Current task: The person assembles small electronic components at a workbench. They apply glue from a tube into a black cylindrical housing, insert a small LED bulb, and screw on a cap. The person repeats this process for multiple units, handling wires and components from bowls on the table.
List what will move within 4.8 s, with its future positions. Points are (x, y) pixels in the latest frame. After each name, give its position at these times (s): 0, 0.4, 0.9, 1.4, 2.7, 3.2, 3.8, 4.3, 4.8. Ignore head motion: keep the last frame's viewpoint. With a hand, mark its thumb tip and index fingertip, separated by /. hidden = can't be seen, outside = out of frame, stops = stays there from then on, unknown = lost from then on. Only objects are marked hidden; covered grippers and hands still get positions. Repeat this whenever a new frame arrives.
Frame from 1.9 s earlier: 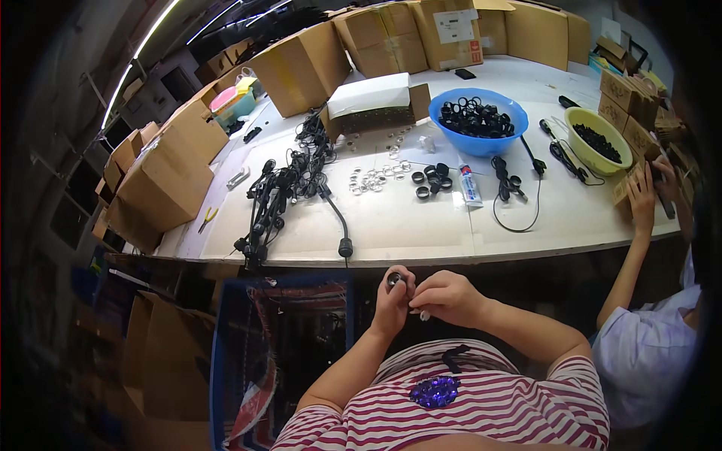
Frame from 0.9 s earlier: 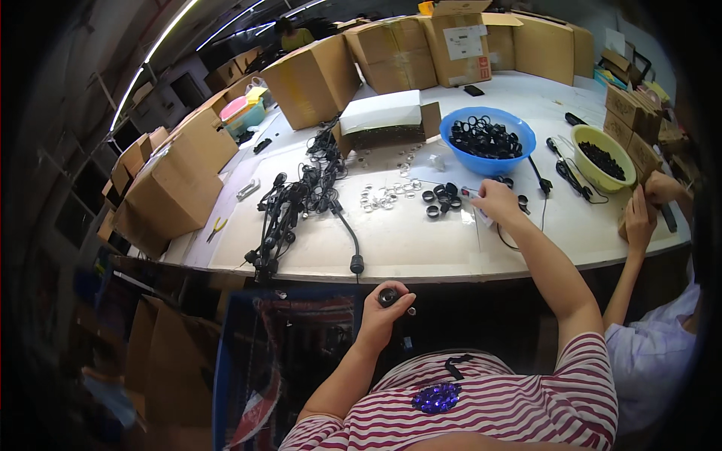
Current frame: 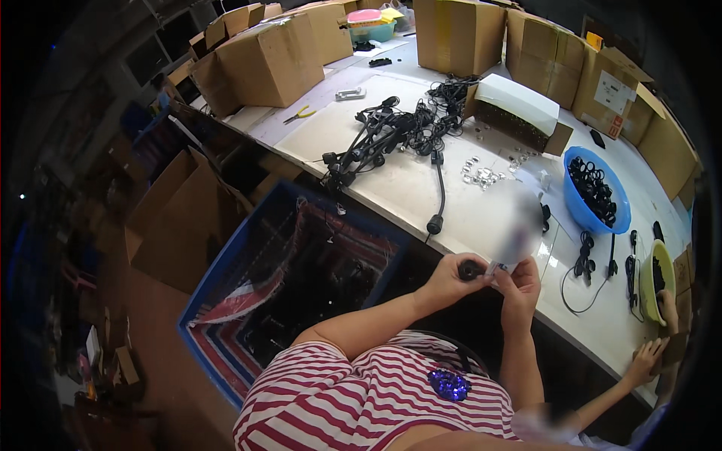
white glue tube: (508, 255) (503, 256) (513, 271) (509, 273) (496, 300) (494, 306) (544, 316) (528, 322) (516, 323)
black gooseneck lamp with cord: (468, 269) (465, 274) (473, 285) (478, 271) (477, 271) (476, 277) (477, 262) (473, 277) (471, 282)
left hand: (489, 279)/(490, 274) (484, 285)/(485, 280) (489, 300)/(489, 294) (497, 285)/(496, 275) (497, 288)/(497, 278) (493, 293)/(494, 284) (488, 261)/(482, 267) (490, 292)/(479, 286) (478, 294)/(478, 285)
right hand: (500, 269)/(508, 255) (489, 276)/(490, 267) (509, 270)/(504, 269) (511, 266)/(511, 271) (503, 281)/(503, 292) (500, 286)/(500, 297) (546, 288)/(533, 303) (526, 297)/(515, 310) (508, 296)/(497, 310)

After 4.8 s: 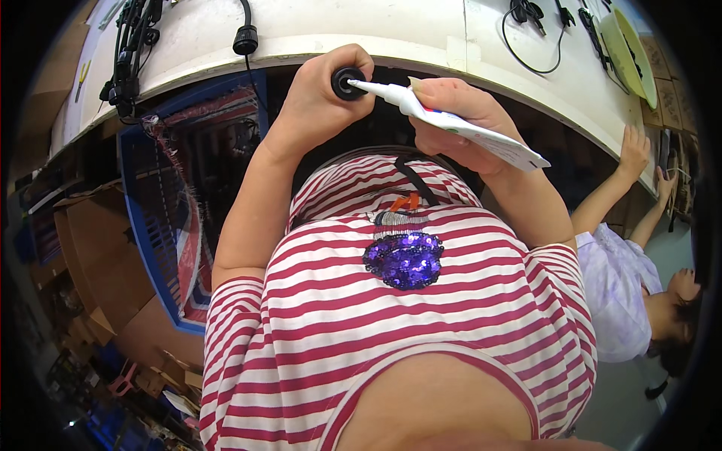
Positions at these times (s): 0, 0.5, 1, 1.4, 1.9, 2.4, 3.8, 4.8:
white glue tube: (457, 124) (450, 126) (453, 122) outside outside stops
black gooseneck lamp with cord: (347, 82) (351, 85) (340, 67) (354, 68) (313, 35) (364, 19) (297, 30) (342, 40)
left hand: (369, 93)/(361, 81) (372, 97)/(364, 81) (378, 81)/(354, 69) (378, 87)/(378, 61) (329, 52)/(331, 1) (378, 42)/outside (322, 51)/(314, 3) (329, 46)/(344, 9)
right hand: (419, 81)/(411, 111) (402, 82)/(393, 110) (410, 75)/(407, 105) outside (373, 134)/(368, 111) (370, 122)/(366, 125) (368, 10)/(370, 8) (341, 102)/(341, 99)

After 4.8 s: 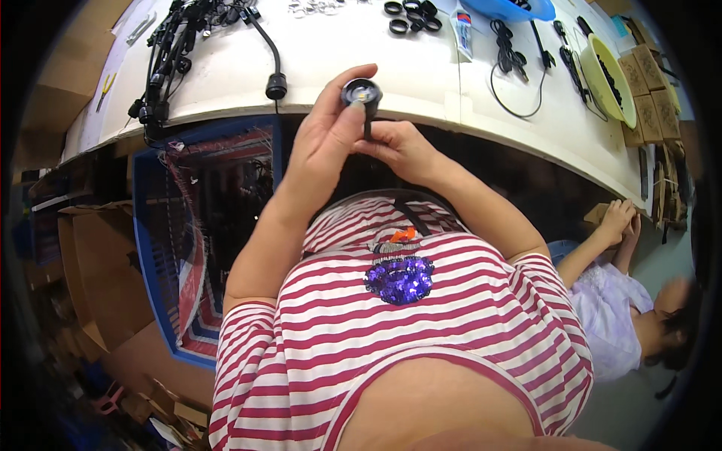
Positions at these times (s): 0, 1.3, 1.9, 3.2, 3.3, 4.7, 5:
black gooseneck lamp with cord: (361, 96) (280, 104) (270, 97) (308, 95) (310, 95) (348, 88) (342, 89)
left hand: (356, 103)/(367, 70) (265, 113)/(304, 84) (266, 120)/(284, 73) (314, 107)/(325, 96) (315, 105)/(327, 95) (353, 108)/(361, 98) (346, 100)/(356, 90)
right hand: (356, 149)/(354, 146) (361, 75)/(362, 66) (354, 27)/(363, 24) (355, 77)/(350, 65) (353, 75)/(350, 64) (399, 48)/(390, 27) (398, 36)/(395, 26)

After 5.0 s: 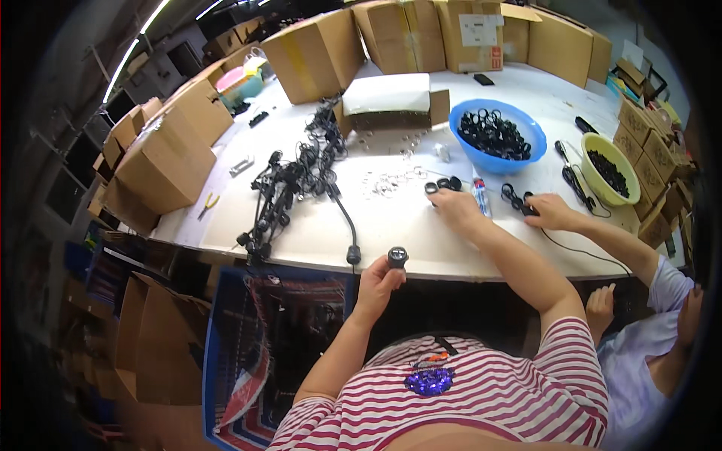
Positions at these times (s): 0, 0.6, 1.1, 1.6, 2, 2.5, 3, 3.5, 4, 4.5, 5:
black gooseneck lamp with cord: (397, 258) (399, 258) (406, 252) (416, 257) (420, 263) (423, 261) (422, 266) (423, 266) (426, 272) (431, 259) (431, 262)
black ring cap: (435, 202) (429, 229) (417, 243) (422, 251) (427, 256) (430, 256) (429, 260) (428, 260) (430, 265) (439, 256) (438, 256)
left hand: (400, 266)/(406, 258) (401, 265)/(407, 256) (411, 264)/(414, 256) (419, 274)/(421, 270) (420, 279)/(424, 273) (421, 278)/(427, 269) (421, 280)/(426, 276) (422, 283)/(428, 274) (422, 288)/(430, 279) (426, 277)/(428, 266) (430, 274)/(432, 267)
right hand: (435, 210)/(433, 201) (430, 237)/(426, 223) (423, 253)/(410, 236) (425, 267)/(424, 246) (430, 276)/(427, 254) (431, 276)/(425, 252) (436, 275)/(428, 254) (438, 276)/(428, 256) (436, 290)/(444, 263) (431, 272)/(444, 252) (440, 269)/(440, 246)

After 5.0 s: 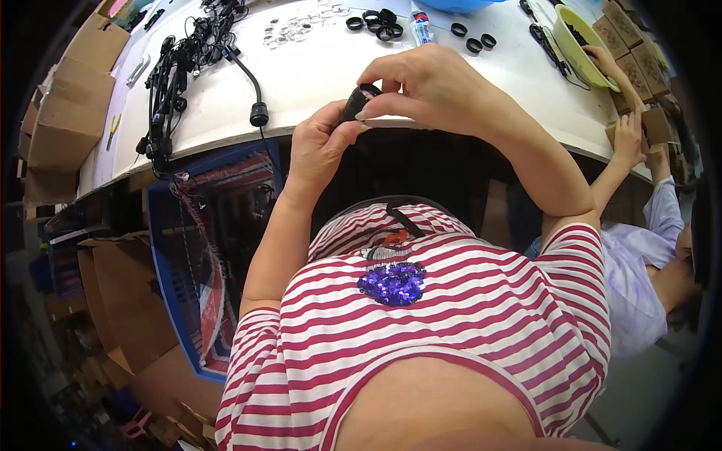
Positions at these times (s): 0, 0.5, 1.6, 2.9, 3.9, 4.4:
black gooseneck lamp with cord: (359, 105) (272, 76) outside (525, 15) stops
black ring cap: (367, 92) (266, 70) hidden hidden hidden hidden
black gooseneck lamp with cord: hidden hidden hidden (135, 132) (229, 151) (241, 129)
left hand: (360, 122)/(362, 113) (271, 85)/(295, 76) (293, 127)/(302, 112) (118, 98)/(122, 95) (184, 150)/(186, 141) (168, 209)/(192, 184)
right hand: (372, 110)/(368, 80) (358, 164)/(364, 166) (570, 43)/(563, 30) (256, 100)/(254, 100) (324, 98)/(309, 76) (342, 158)/(343, 160)

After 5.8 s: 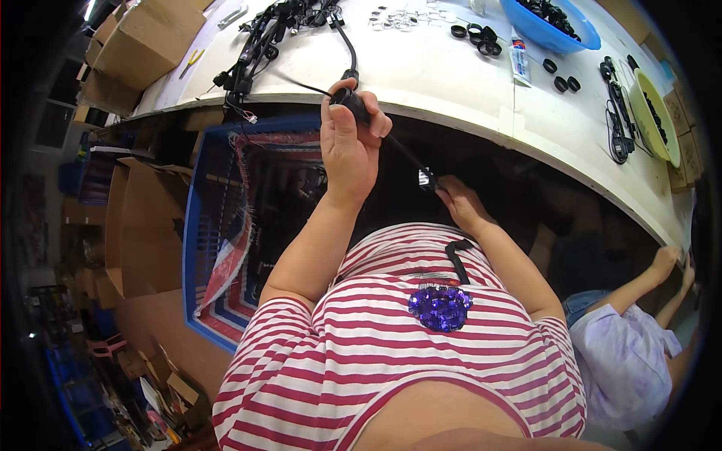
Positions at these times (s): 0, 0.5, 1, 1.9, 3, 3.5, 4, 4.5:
black gooseneck lamp with cord: (350, 106) (358, 106) (432, 160) (452, 186) (464, 200) (464, 194) (471, 165) (472, 169)
left hand: (331, 110)/(353, 83) (347, 113)/(365, 88) (437, 171)/(444, 151) (394, 145)/(405, 136) (412, 161)/(410, 157) (413, 162)/(415, 162) (423, 153)/(430, 154) (427, 160)/(426, 163)
right hand: (436, 193)/(437, 182) (445, 207)/(435, 197) (442, 161)/(439, 150) (439, 162)/(435, 168) (427, 168)/(428, 176) (433, 160)/(430, 167) (447, 156)/(443, 147) (447, 162)/(443, 155)

